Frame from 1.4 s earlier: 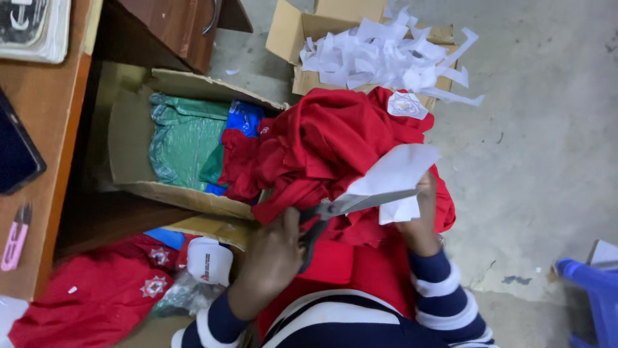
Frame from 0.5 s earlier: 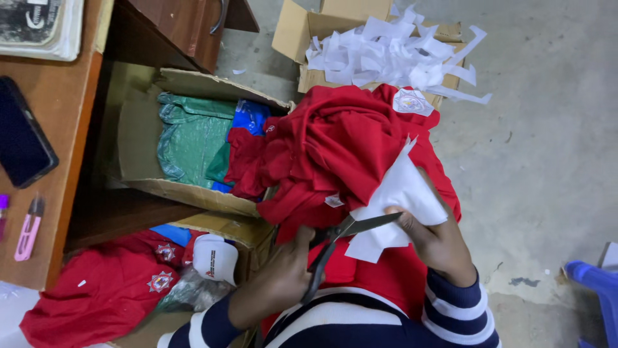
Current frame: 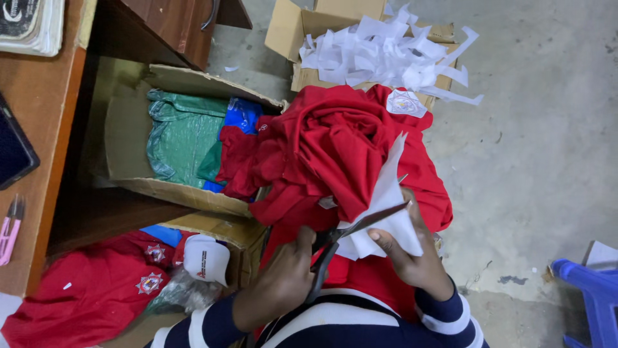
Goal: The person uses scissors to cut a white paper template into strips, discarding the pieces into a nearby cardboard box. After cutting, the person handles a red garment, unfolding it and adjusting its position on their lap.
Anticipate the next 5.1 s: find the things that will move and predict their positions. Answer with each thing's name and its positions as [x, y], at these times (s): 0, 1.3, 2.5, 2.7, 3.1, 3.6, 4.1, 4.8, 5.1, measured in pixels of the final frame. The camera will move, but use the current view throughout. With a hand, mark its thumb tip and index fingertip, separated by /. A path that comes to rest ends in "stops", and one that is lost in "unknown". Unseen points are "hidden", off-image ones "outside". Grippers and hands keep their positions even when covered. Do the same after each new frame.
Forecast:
large black-handled scissors: [335, 235] [330, 246] [322, 245] [320, 244] [320, 262] [320, 254] [325, 270] [327, 264] [330, 257]
red garment: [338, 155] [343, 159] [342, 161] [342, 163] [349, 165] [344, 163] stops
white backing paper sheet: [386, 213] [404, 220] [381, 235] [378, 254] [395, 257] [381, 254] [380, 263] [352, 259] [349, 257]
left hand: [320, 272]/[316, 250] [304, 282]/[304, 258] [299, 278]/[292, 263] [298, 259]/[287, 252] [291, 288]/[291, 268] [287, 285]/[288, 263] [294, 314]/[297, 278] [296, 307]/[299, 290] [308, 297]/[303, 278]
right hand: [377, 235]/[383, 209] [391, 236]/[412, 250] [389, 244]/[386, 218] [412, 249]/[388, 219] [398, 242]/[432, 260] [422, 253]/[378, 248] [372, 265]/[402, 280] [351, 270]/[379, 285] [346, 273]/[369, 281]

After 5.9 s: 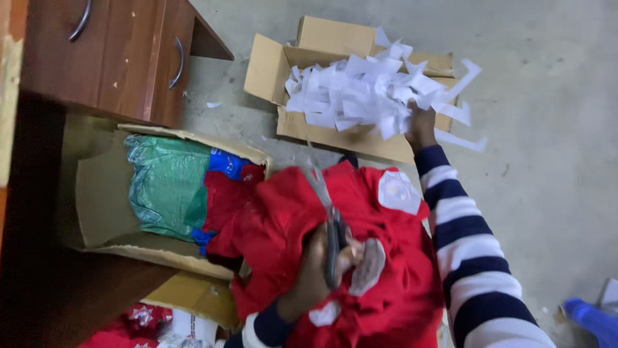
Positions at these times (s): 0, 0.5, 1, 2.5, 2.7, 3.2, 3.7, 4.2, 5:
large black-handled scissors: [331, 213] [330, 221] [263, 199] [294, 275] [323, 278] [313, 238] [275, 250] [240, 279] [289, 290]
red garment: [338, 246] [316, 227] [307, 229] [325, 258] [333, 252] [334, 265] [343, 262] [344, 266] [326, 267]
white backing paper sheet: hidden hidden hidden [364, 275] [347, 274] [329, 315] [339, 312] [319, 281] [388, 267]
left hand: [358, 253]/[351, 245] [356, 252]/[360, 251] [289, 251]/[280, 244] [315, 310]/[297, 293] [350, 316]/[325, 295] [330, 275]/[311, 255] [323, 302]/[300, 268] [301, 325]/[287, 291] [343, 344]/[332, 312]
right hand: [410, 95]/[413, 89] [377, 76]/[411, 61] [352, 268]/[328, 218] [355, 291]/[365, 252] [383, 282]/[379, 264] [354, 335]/[371, 299] [374, 312]/[372, 280] [383, 221]/[385, 209] [390, 292]/[376, 294]

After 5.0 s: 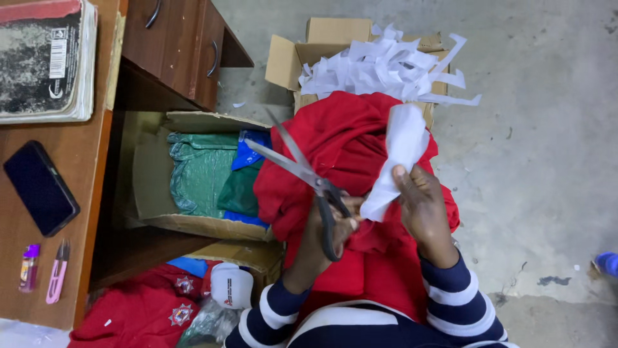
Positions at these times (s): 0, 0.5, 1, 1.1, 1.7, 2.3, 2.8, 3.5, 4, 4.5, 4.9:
large black-handled scissors: [319, 184] [308, 180] [325, 194] [346, 216] [330, 264] [352, 240] [358, 221] [324, 216] [324, 237] [348, 225] [342, 224]
red garment: [348, 162] [346, 161] [347, 163] [347, 161] [341, 163] [335, 163] [339, 161] stops
white backing paper sheet: [398, 157] [384, 166] [380, 166] [385, 168] [382, 167] [386, 178] [386, 179] [380, 188] [395, 192] [394, 199] [391, 200]
left hand: [364, 227]/[353, 202] [345, 218]/[324, 184] [365, 242]/[359, 217] [361, 262]/[354, 244] [330, 310]/[320, 299] [352, 278]/[340, 262] [358, 265]/[343, 249] [299, 259]/[296, 247] [307, 271]/[303, 257] [316, 267]/[316, 252] [312, 257]/[307, 244]
right hand: [400, 176]/[389, 182] [380, 193]/[371, 194] [381, 203]/[377, 218] [387, 204]/[379, 209] [389, 195]/[377, 197] [381, 220]/[372, 225] [376, 223]/[373, 235] [415, 189]/[394, 182] [396, 198]/[402, 211] [388, 220]/[389, 224] [415, 213]/[392, 215]

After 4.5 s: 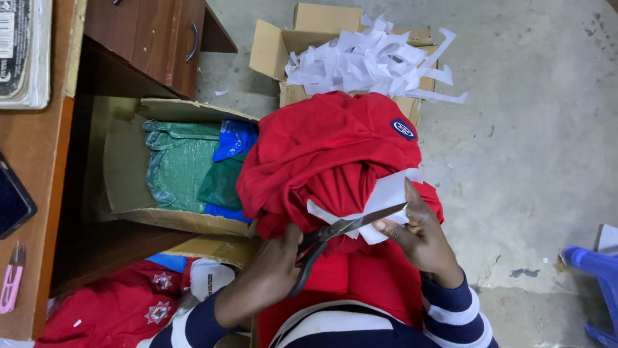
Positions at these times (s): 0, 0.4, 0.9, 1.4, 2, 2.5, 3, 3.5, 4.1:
large black-handled scissors: [333, 229] [327, 227] [320, 227] [328, 228] [336, 231] [335, 233] [339, 222] [323, 194] [328, 196]
white backing paper sheet: [381, 205] [378, 205] [396, 207] [406, 203] [400, 210] [391, 218] [398, 184] [399, 198] [380, 184]
left hand: [300, 272]/[299, 256] [296, 262]/[290, 247] [280, 252]/[284, 245] [292, 269]/[295, 251] [304, 268]/[301, 253] [301, 268]/[303, 252] [323, 256]/[313, 244] [347, 230]/[330, 215] [346, 241]/[332, 227]
right hand: [375, 227]/[376, 231] [402, 219]/[378, 220] [397, 210]/[407, 220] [399, 222]/[403, 216] [388, 234]/[391, 240] [374, 249]/[373, 248] [414, 204]/[439, 171] [423, 214]/[423, 201] [395, 188]/[394, 183]

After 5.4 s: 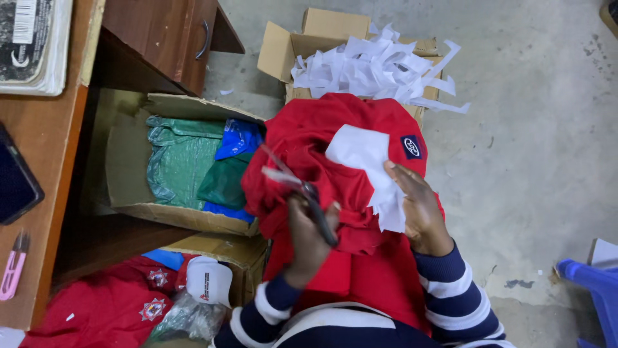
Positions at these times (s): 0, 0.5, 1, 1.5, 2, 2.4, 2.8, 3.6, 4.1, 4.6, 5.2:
large black-handled scissors: [305, 189] [298, 204] [317, 263] [320, 238] [325, 226] [322, 226] [316, 226] [290, 232] [312, 213] [278, 136] [307, 149]
red garment: [338, 172] [339, 170] [335, 170] [333, 169] [327, 164] [324, 163] [326, 162] [334, 167] [342, 164] [349, 168] [338, 169]
white backing paper sheet: [372, 169] [360, 155] [352, 153] [345, 156] [352, 167] [359, 184] [360, 197] [318, 221] [332, 223] [440, 118] [402, 74]
left hand: [337, 214]/[310, 201] [313, 236]/[289, 226] [313, 305]/[307, 283] [323, 277]/[315, 250] [333, 263]/[319, 247] [334, 265]/[318, 244] [331, 265]/[316, 243] [314, 280]/[317, 277] [323, 268]/[331, 269] [293, 196]/[294, 201] [323, 208]/[314, 201]
right hand: [404, 190]/[387, 167] [381, 162]/[369, 169] [372, 160]/[357, 170] [366, 167]/[355, 185] [369, 187]/[372, 214] [366, 210]/[364, 228] [356, 225]/[361, 247] [323, 241]/[319, 234] [359, 239]/[345, 236] [438, 129]/[433, 125] [422, 60]/[405, 70]

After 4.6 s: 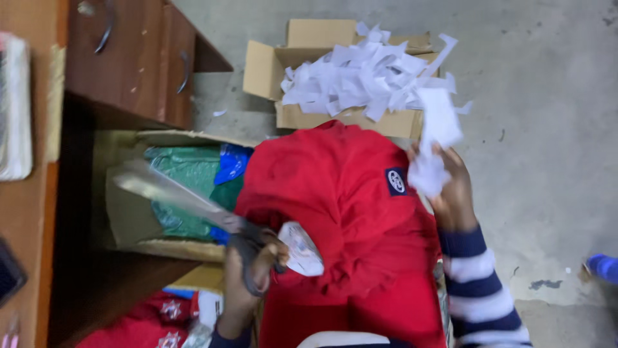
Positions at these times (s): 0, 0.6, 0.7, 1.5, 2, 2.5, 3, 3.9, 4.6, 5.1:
large black-handled scissors: [235, 224] [288, 198] [283, 197] outside outside stops
red garment: [338, 208] [331, 199] [330, 194] [320, 216] [310, 229] [326, 232] [318, 217] [322, 226] [319, 221] [318, 220]
white backing paper sheet: [435, 140] [394, 85] hidden hidden hidden hidden hidden hidden hidden hidden
left hand: [278, 248]/[280, 252] [317, 247]/[307, 238] [317, 246]/[307, 234] [57, 305]/[44, 299] [113, 260]/[120, 239] [263, 238]/[260, 222] [280, 241]/[275, 220] [292, 281]/[294, 267] [308, 283]/[310, 288] [316, 303]/[314, 286]
right hand: [433, 153]/[427, 148] [413, 70]/[397, 79] [422, 81]/[400, 88] [383, 230]/[379, 204] [349, 258]/[357, 229] [404, 254]/[409, 243] [378, 226]/[382, 194] [338, 303]/[330, 288] [322, 282]/[319, 272] [320, 294]/[320, 283]

